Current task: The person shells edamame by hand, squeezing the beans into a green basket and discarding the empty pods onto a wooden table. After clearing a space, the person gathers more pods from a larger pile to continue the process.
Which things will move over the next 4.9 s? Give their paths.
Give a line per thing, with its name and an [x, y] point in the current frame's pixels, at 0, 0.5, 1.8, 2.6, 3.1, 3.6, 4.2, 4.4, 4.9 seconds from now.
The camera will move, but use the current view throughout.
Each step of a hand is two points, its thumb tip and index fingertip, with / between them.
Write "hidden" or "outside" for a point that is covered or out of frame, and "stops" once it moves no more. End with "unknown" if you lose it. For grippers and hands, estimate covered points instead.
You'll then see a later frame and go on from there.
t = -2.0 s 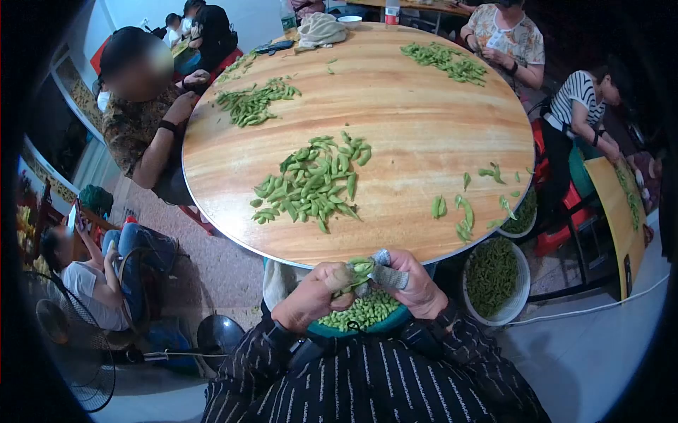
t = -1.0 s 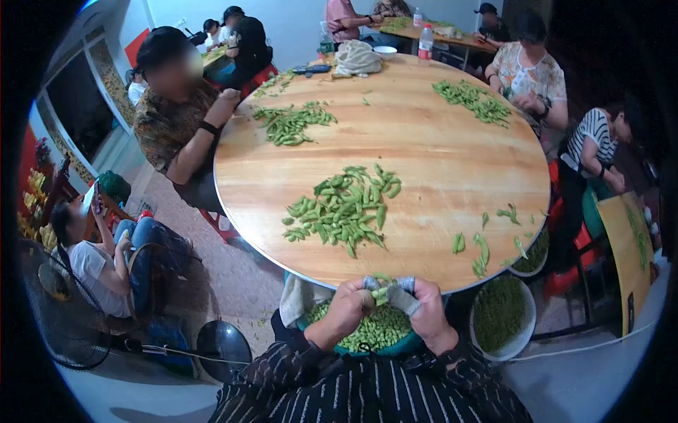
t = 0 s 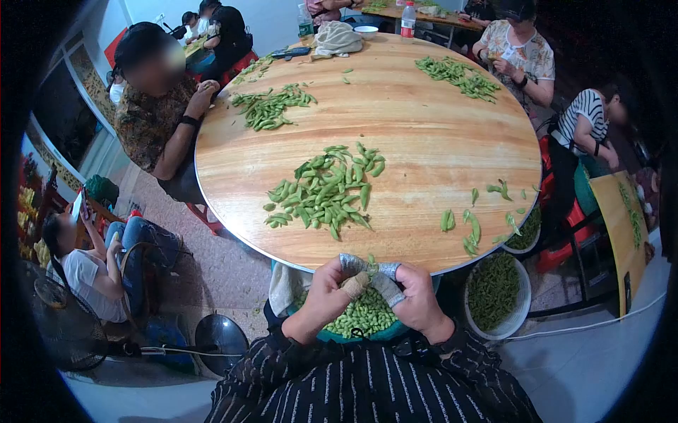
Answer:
green edamame pod: [371, 266] [373, 258] [377, 261] [376, 264] [391, 273] [389, 270] [382, 268] stops
left hand: [369, 278]/[368, 268] [369, 275]/[371, 266] [364, 282]/[371, 267] [382, 286]/[385, 277] [384, 301]/[376, 288] [376, 297]/[369, 289] [361, 272]/[375, 278] [372, 280]/[379, 287] [367, 274]/[380, 281]
right hand: [377, 283]/[377, 276] [382, 294]/[385, 283] [386, 280]/[380, 274] [410, 282]/[405, 270] [403, 283]/[394, 279] [397, 279]/[393, 281] [393, 278]/[385, 274] [398, 277]/[388, 272] [401, 278]/[387, 272]

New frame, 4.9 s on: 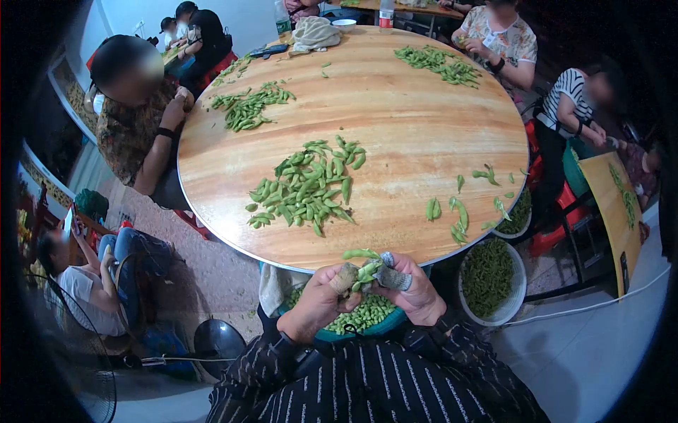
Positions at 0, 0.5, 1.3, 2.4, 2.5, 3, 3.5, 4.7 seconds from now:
green edamame pod: [367, 266] [363, 270] [361, 263] [364, 261] [362, 259] [462, 229] [453, 240] hidden
green edamame pod: hidden hidden hidden hidden hidden hidden [361, 186] [357, 255]
left hand: [351, 269]/[365, 276] [355, 285]/[365, 287] [352, 279]/[361, 273] [362, 272]/[364, 271] [354, 272]/[358, 270] [357, 216]/[351, 218] [361, 193]/[358, 191] [357, 255]/[362, 268]
right hand: [386, 272]/[372, 266] [379, 276]/[364, 271] [362, 286]/[360, 283] [371, 283]/[371, 272] [366, 287]/[363, 275] [466, 236]/[470, 230] [450, 252]/[453, 244] [375, 243]/[369, 229]

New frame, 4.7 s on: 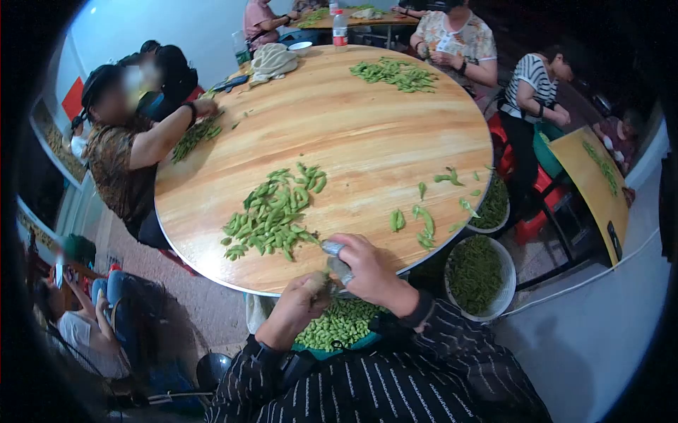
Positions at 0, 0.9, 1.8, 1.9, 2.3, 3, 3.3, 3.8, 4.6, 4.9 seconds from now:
green edamame pod: [324, 275] [332, 288] [358, 287] [356, 289] [348, 294] [336, 299] [330, 298] [323, 308] [335, 310] [332, 307]
bunch of empty edamame shells: [433, 207] [480, 175] hidden hidden hidden hidden hidden hidden hidden hidden
left hand: [324, 275]/[331, 287] [324, 286]/[333, 302] [355, 293]/[365, 299] [351, 299]/[362, 300] [345, 302]/[349, 303] [345, 310]/[335, 300] [323, 305]/[325, 311] [321, 304]/[320, 315] [331, 316]/[340, 314] [329, 312]/[336, 313]
right hand: [339, 261]/[332, 249] [449, 177]/[446, 174] [378, 295]/[370, 283] [367, 297]/[357, 288] [356, 300]/[353, 294] [347, 298]/[346, 295] [340, 305]/[337, 303] [337, 311]/[336, 308] [347, 302]/[340, 306] [340, 304]/[334, 302]

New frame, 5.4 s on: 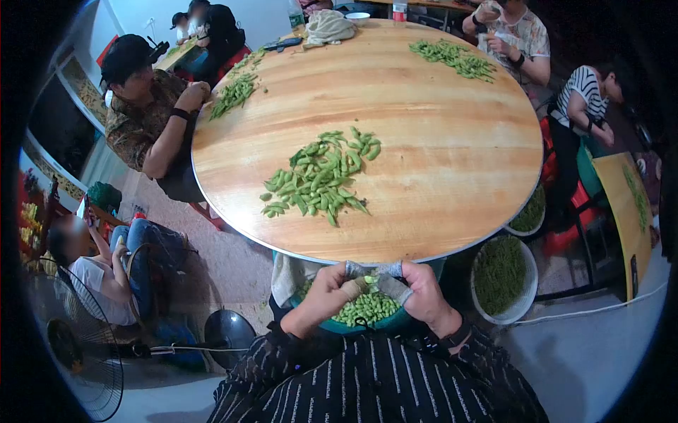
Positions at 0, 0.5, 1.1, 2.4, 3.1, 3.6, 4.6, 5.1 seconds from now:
green edamame pod: [371, 280] [366, 283] [371, 281] [374, 277] [510, 275] hidden hidden hidden
green edamame pod: hidden hidden hidden hidden hidden [397, 255] [345, 285] [360, 310]
left hand: [363, 284]/[371, 277] [364, 281]/[370, 279] [362, 288]/[372, 278] [366, 283]/[374, 276] [355, 157]/[347, 159] [381, 256]/[382, 248] [334, 274]/[346, 276] [354, 305]/[360, 304]
right hand: [380, 283]/[375, 276] [379, 288]/[377, 281] [382, 275]/[375, 279] [388, 274]/[380, 272] [503, 275]/[507, 270] [414, 265]/[415, 241] [383, 292]/[375, 277] [375, 310]/[369, 311]

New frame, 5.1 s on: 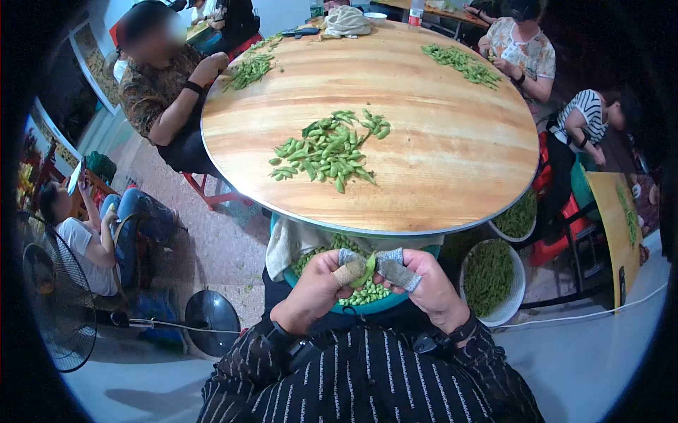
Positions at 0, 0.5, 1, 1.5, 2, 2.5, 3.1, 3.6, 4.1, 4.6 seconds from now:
green edamame pod: [368, 269] [369, 267] [358, 261] [367, 262] [362, 254] [364, 260] [396, 260] [489, 257] hidden hidden
green edamame pod: hidden hidden hidden hidden hidden hidden hidden [358, 165] [371, 209] [375, 239]
left hand: [362, 263]/[367, 264] [364, 267]/[367, 269] [368, 274]/[352, 261] [368, 277]/[348, 270] [347, 241]/[362, 260] [365, 261]/[361, 269] [348, 249]/[351, 243] [352, 173]/[351, 160] [358, 211]/[358, 203] [371, 245]/[376, 242]
right hand: [384, 267]/[376, 271] [381, 268]/[373, 268] [368, 255]/[364, 253] [378, 260]/[374, 264] [374, 259]/[363, 251] [370, 266]/[367, 261] [406, 259]/[402, 254] [478, 256]/[480, 250] [399, 228]/[384, 219] [385, 239]/[377, 240]

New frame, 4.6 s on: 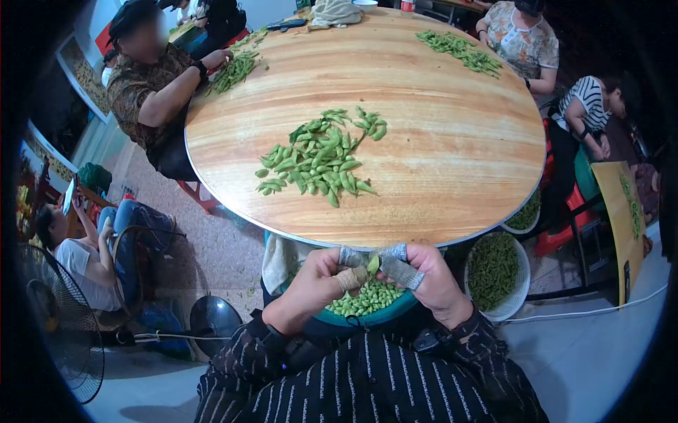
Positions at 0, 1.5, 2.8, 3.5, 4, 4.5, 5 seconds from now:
green edamame pod: [373, 265] [362, 265] [368, 266] [463, 263] hidden hidden hidden
green edamame pod: hidden hidden hidden hidden [354, 181] [366, 230] [378, 248]
left hand: [368, 273]/[374, 267] [358, 268]/[363, 261] [363, 270]/[365, 278] [349, 233]/[349, 219] [344, 190]/[342, 190] [373, 234]/[372, 225] [382, 260]/[378, 262]
right hand: [384, 266]/[375, 266] [372, 279]/[379, 274] [371, 275]/[371, 262] [467, 263]/[469, 251] [518, 259]/[520, 251] [397, 243]/[393, 216] [397, 255]/[392, 251]

